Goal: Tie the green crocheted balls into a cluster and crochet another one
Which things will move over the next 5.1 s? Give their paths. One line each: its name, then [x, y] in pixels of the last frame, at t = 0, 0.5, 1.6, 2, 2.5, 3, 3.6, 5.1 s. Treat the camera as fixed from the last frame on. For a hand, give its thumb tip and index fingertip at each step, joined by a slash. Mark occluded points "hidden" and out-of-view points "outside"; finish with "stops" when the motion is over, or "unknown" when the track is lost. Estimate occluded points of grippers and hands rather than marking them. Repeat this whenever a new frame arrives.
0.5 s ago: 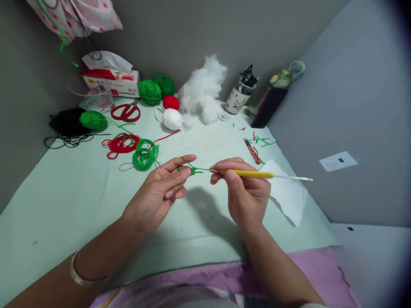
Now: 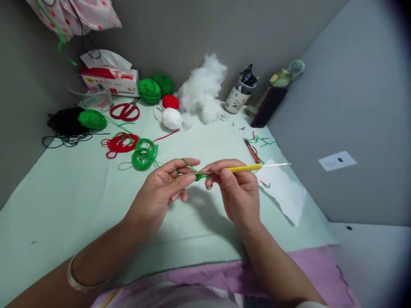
yellow-handled crochet hook: [245, 169] [213, 220] [241, 178] [238, 212] [244, 176] [248, 186] [244, 173] [249, 202]
right hand: [220, 170]/[209, 171] [202, 191]/[185, 187] [214, 172]/[205, 171] [208, 187]/[194, 183] [218, 173]/[207, 172] [215, 177]/[206, 172] [220, 171]/[209, 170] [215, 188]/[202, 189]

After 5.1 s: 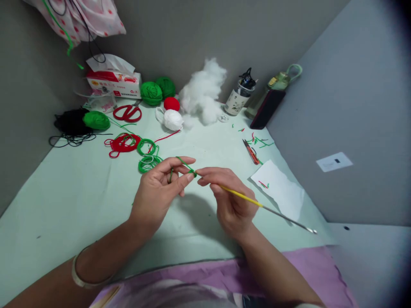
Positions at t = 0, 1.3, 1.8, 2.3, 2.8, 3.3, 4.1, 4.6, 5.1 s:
yellow-handled crochet hook: [244, 198] [292, 265] outside [327, 256] [303, 262] [286, 235] [313, 245] [292, 218] [305, 231]
small green crochet piece: [195, 174] [226, 225] [240, 257] [231, 230] [241, 236] [235, 222] [224, 207] [232, 215] [228, 216]
left hand: [195, 173]/[194, 161] [230, 230]/[224, 202] [247, 261]/[234, 216] [241, 230]/[231, 194] [250, 228]/[238, 193] [244, 225]/[238, 194] [237, 208]/[234, 189] [237, 217]/[233, 194] [232, 216]/[230, 197]
right hand: [212, 185]/[200, 185] [235, 244]/[227, 243] [243, 274]/[244, 296] [277, 234]/[272, 240] [257, 236]/[249, 236] [256, 222]/[247, 221] [259, 220]/[254, 220] [269, 212]/[254, 213] [269, 218]/[257, 221]

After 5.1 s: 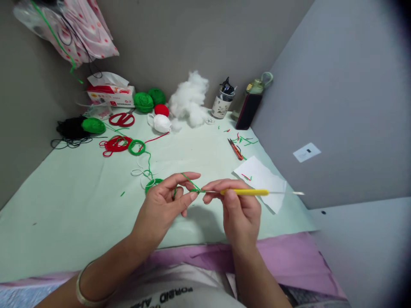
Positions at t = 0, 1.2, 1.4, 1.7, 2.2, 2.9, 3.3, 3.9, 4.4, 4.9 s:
yellow-handled crochet hook: [249, 192] [250, 192] [250, 193] [251, 203] [241, 199] [250, 196] [246, 233] [236, 232] [239, 215] [243, 197]
left hand: [199, 191]/[200, 177] [198, 188]/[199, 186] [199, 188]/[200, 186] [200, 187]/[199, 186] [207, 195]/[201, 171] [200, 193]/[196, 177] [197, 193]/[193, 176] [203, 189]/[203, 175] [206, 192]/[203, 176] [205, 192]/[206, 181]
right hand: [226, 188]/[214, 189] [228, 186]/[217, 186] [228, 186]/[216, 186] [223, 192]/[212, 189] [216, 192]/[205, 190] [227, 192]/[214, 194] [213, 210]/[202, 206] [205, 208]/[199, 199] [209, 201]/[201, 193] [218, 190]/[210, 188]

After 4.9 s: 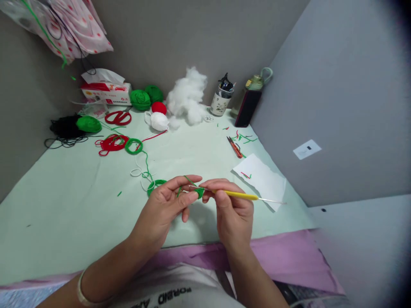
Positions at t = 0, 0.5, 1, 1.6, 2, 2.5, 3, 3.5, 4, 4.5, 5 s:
yellow-handled crochet hook: [241, 196] [242, 195] [239, 191] [247, 187] [255, 202] [243, 218] [221, 229] [242, 189] [254, 210] [257, 209] [244, 211]
right hand: [216, 189]/[208, 187] [220, 189]/[210, 188] [217, 188]/[208, 188] [230, 185]/[218, 190] [226, 196]/[213, 196] [213, 201]/[204, 194] [205, 202]/[194, 195] [222, 187]/[213, 186] [223, 201]/[212, 196] [227, 199]/[216, 194] [215, 198]/[208, 191]

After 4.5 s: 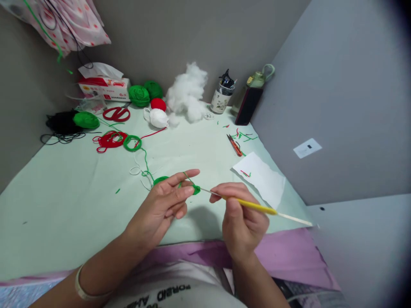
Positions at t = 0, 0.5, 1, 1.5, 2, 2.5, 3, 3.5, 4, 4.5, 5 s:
yellow-handled crochet hook: [257, 207] [244, 210] [245, 186] [218, 237] [230, 221] [242, 197] [245, 226] [249, 197] [234, 219] [243, 196] [244, 190]
small green crochet piece: [196, 189] [196, 188] [200, 193] [198, 191] [198, 190] [199, 194] [196, 193] [195, 193] [199, 194] stops
left hand: [200, 188]/[201, 173] [199, 184]/[202, 176] [201, 190]/[202, 179] [202, 190]/[201, 173] [204, 190]/[202, 173] [203, 191]/[203, 179] [199, 192]/[197, 177] [199, 190]/[200, 176] [201, 191]/[206, 179] [204, 197]/[204, 182] [200, 194]/[200, 181]
right hand: [226, 197]/[215, 192] [215, 196]/[207, 189] [230, 184]/[216, 186] [201, 206]/[192, 195] [206, 201]/[197, 190] [216, 189]/[208, 188] [213, 208]/[203, 199] [226, 193]/[215, 192] [210, 200]/[202, 191] [219, 191]/[209, 188] [226, 188]/[215, 190]

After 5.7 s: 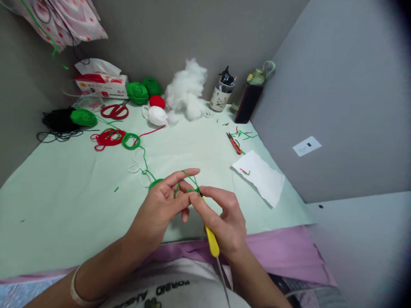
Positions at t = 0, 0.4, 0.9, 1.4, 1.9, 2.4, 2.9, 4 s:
yellow-handled crochet hook: [213, 241] [244, 202] [242, 192] [235, 197] [231, 187] [241, 214] [236, 220] [256, 200]
small green crochet piece: [197, 191] [200, 193] [197, 191] [201, 197] [207, 191] [203, 193] [203, 192] [197, 193]
left hand: [201, 190]/[200, 172] [204, 191]/[205, 178] [200, 187]/[201, 179] [199, 188]/[203, 184] [199, 186]/[203, 180] [203, 189]/[202, 175] [206, 192]/[201, 172] [199, 189]/[198, 170]
right hand: [199, 207]/[189, 200] [216, 191]/[205, 189] [221, 186]/[213, 183] [203, 193]/[209, 191] [207, 186]/[213, 185] [208, 192]/[209, 191] [206, 194]/[206, 192] [226, 194]/[213, 193]

